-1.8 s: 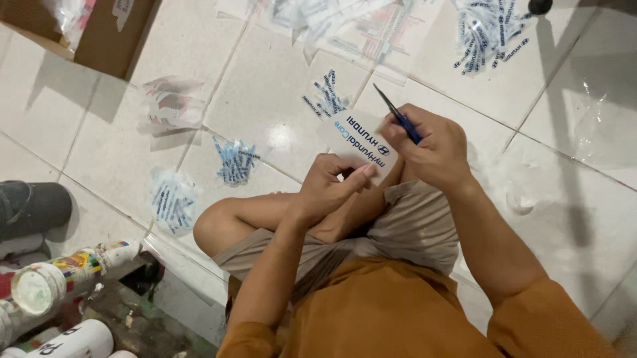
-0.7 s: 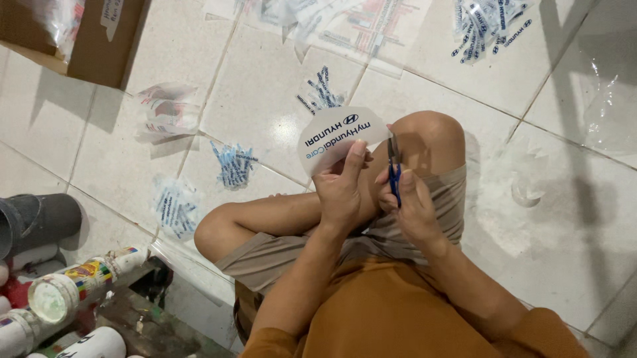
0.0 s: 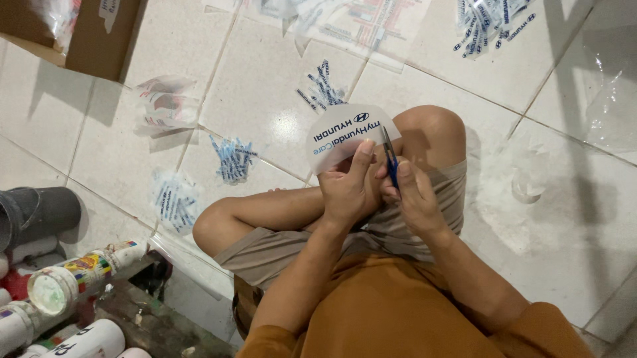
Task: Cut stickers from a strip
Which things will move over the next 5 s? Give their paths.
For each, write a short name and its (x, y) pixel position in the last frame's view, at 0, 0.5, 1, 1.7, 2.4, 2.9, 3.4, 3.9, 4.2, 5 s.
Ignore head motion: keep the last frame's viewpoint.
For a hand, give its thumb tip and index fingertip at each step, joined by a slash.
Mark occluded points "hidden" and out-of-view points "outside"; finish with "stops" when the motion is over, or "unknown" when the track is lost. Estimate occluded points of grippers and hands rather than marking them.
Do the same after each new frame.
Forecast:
blue-handled thread snips: (390, 157) (398, 155) (510, 199) (448, 162) (440, 199) (434, 196) (436, 192) (447, 197) (458, 201) (466, 204)
translucent myHyundaiCare sticker: (348, 135) (358, 138) (464, 186) (362, 153) (412, 146) (413, 149) (412, 154) (429, 165) (443, 170) (456, 175)
left hand: (370, 141)/(368, 143) (380, 148)/(379, 150) (472, 208)/(469, 212) (374, 165)/(378, 173) (413, 168)/(407, 174) (418, 170)/(410, 178) (414, 176)/(403, 185) (433, 185)/(421, 194) (443, 196)/(440, 196) (463, 187)/(457, 200)
right hand: (404, 158)/(375, 175) (411, 156)/(384, 176) (523, 204)/(490, 208) (440, 170)/(418, 168) (449, 201)/(423, 203) (441, 196)/(418, 205) (445, 201)/(422, 213) (457, 205)/(433, 217) (469, 209)/(443, 222) (478, 215)/(450, 228)

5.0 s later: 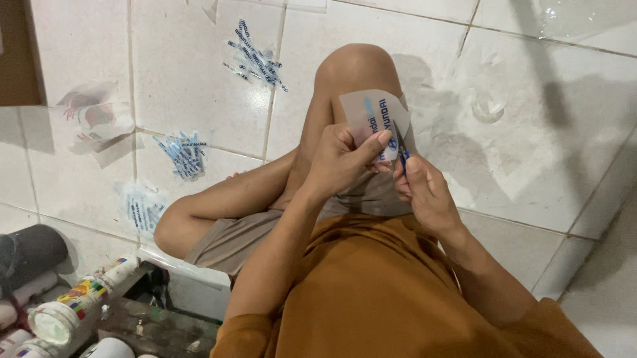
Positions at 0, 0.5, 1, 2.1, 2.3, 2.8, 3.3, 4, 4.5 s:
blue-handled thread snips: (402, 149) (426, 148) (442, 126) (400, 125) (381, 148) (373, 143) (376, 146) (386, 145) (419, 124)
translucent myHyundaiCare sticker: (377, 122) (403, 137) (416, 177) (325, 111) (317, 106) (327, 110) (332, 115) (362, 131) (398, 155)
left hand: (387, 134)/(385, 149) (417, 153)/(410, 167) (413, 198)/(399, 205) (344, 129)/(349, 142) (337, 127)/(342, 140) (343, 134)/(347, 147) (348, 140)/(349, 155) (371, 163)/(369, 173) (399, 185)/(395, 194)
right hand: (414, 158)/(392, 178) (435, 156)/(415, 180) (433, 143)/(433, 155) (420, 124)/(378, 131) (394, 149)/(370, 165) (383, 148)/(367, 166) (387, 150)/(374, 171) (397, 151)/(386, 176) (430, 133)/(413, 154)

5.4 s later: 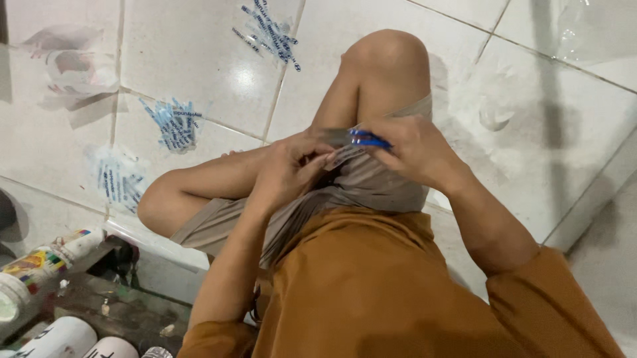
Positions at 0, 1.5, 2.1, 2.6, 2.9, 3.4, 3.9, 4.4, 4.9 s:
blue-handled thread snips: (356, 138) (321, 136) (313, 126) (281, 104) (258, 80) (243, 39) (262, 13) (270, 64) (263, 74)
translucent myHyundaiCare sticker: (333, 147) (296, 104) (298, 111) (272, 101) (255, 76) (247, 37) (166, 98) (151, 136) hidden
left hand: (335, 158)/(337, 152) (299, 121)/(297, 117) (305, 127)/(304, 123) (277, 115)/(276, 110) (261, 92)/(263, 90) (257, 58)/(260, 59) (166, 104)/(166, 107) (146, 151)/(151, 161) (124, 193)/(103, 192)
right hand: (357, 146)/(368, 142) (331, 140)/(321, 161) (323, 130)/(314, 153) (290, 105)/(293, 137) (263, 82)/(269, 106) (250, 38)/(257, 55) (264, 7)/(263, 32) (271, 59)/(271, 78) (263, 68)/(265, 86)

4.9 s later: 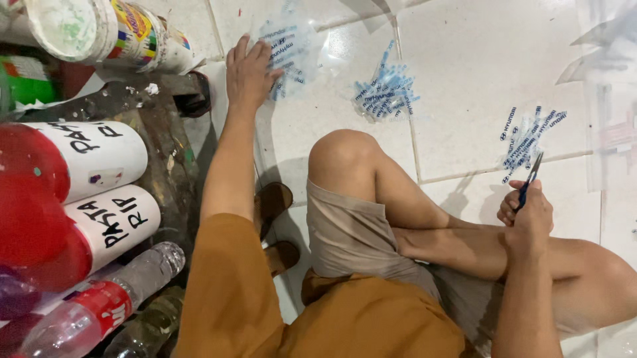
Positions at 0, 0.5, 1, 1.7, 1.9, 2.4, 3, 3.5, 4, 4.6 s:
blue-handled thread snips: (529, 181) (515, 178) outside outside outside (613, 357) outside outside outside outside
translucent myHyundaiCare sticker: (279, 52) (287, 47) (583, 229) outside outside outside outside outside outside outside
left hand: (280, 70)/(269, 47) (298, 66)/(289, 50) (539, 225)/(530, 149) outside outside outside outside outside outside outside
right hand: (537, 181)/(513, 185) (497, 181)/(499, 189) (585, 220)/(591, 234) outside outside outside/(587, 341) outside/(596, 353) outside outside outside

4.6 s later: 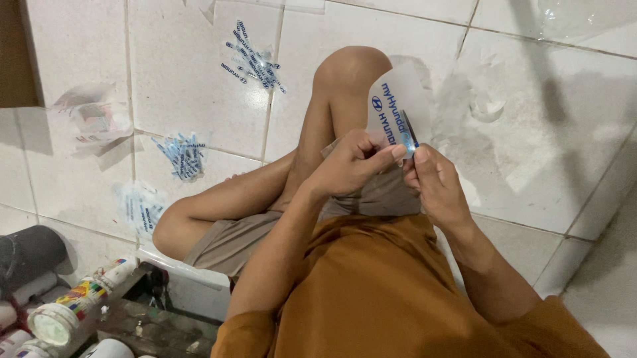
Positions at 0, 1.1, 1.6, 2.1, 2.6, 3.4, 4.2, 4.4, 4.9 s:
blue-handled thread snips: (412, 135) (457, 142) (426, 150) (405, 134) (387, 158) (385, 161) (422, 157) (442, 157) (359, 136)
translucent myHyundaiCare sticker: (395, 114) (434, 191) (384, 171) (350, 144) (342, 139) (357, 153) (408, 176) (413, 186) (337, 152)
left hand: (405, 148)/(392, 170) (425, 215)/(420, 227) (366, 194)/(356, 200) (371, 140)/(373, 143) (362, 147)/(360, 167) (372, 168)/(374, 175) (417, 199)/(415, 204) (419, 208)/(416, 213) (342, 173)/(343, 174)
right hand: (424, 146)/(405, 170) (457, 154)/(443, 165) (401, 156)/(409, 162) (402, 140)/(386, 153) (396, 158)/(385, 175) (394, 165)/(390, 185) (429, 159)/(417, 181) (447, 166)/(429, 180) (349, 156)/(349, 143)

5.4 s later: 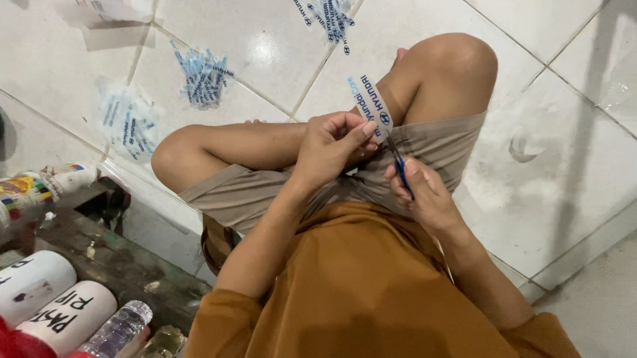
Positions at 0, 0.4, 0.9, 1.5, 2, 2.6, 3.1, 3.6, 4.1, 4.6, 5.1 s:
blue-handled thread snips: (398, 162) (396, 158) (395, 156) (390, 153) (383, 149) (383, 159) (359, 151) (348, 147) (322, 80) outside outside
translucent myHyundaiCare sticker: (370, 107) (372, 110) (371, 109) (374, 123) (365, 126) (329, 125) (335, 128) (327, 129) (306, 67) outside (210, 49)
left hand: (373, 125)/(371, 129) (375, 129)/(375, 132) (376, 130)/(374, 136) (379, 146)/(378, 149) (349, 121)/(352, 130) (319, 115)/(322, 128) (322, 123)/(323, 136) (317, 124)/(318, 137) (304, 71)/(305, 85) outside/(306, 6) (211, 40)/(202, 55)
right hand: (409, 160)/(385, 171) (408, 157)/(384, 171) (408, 156)/(385, 173) (403, 150)/(383, 172) (392, 147)/(376, 168) (395, 153)/(377, 173) (369, 147)/(352, 166) (357, 144)/(341, 165) (331, 77)/(319, 102) outside/(312, 20) outside

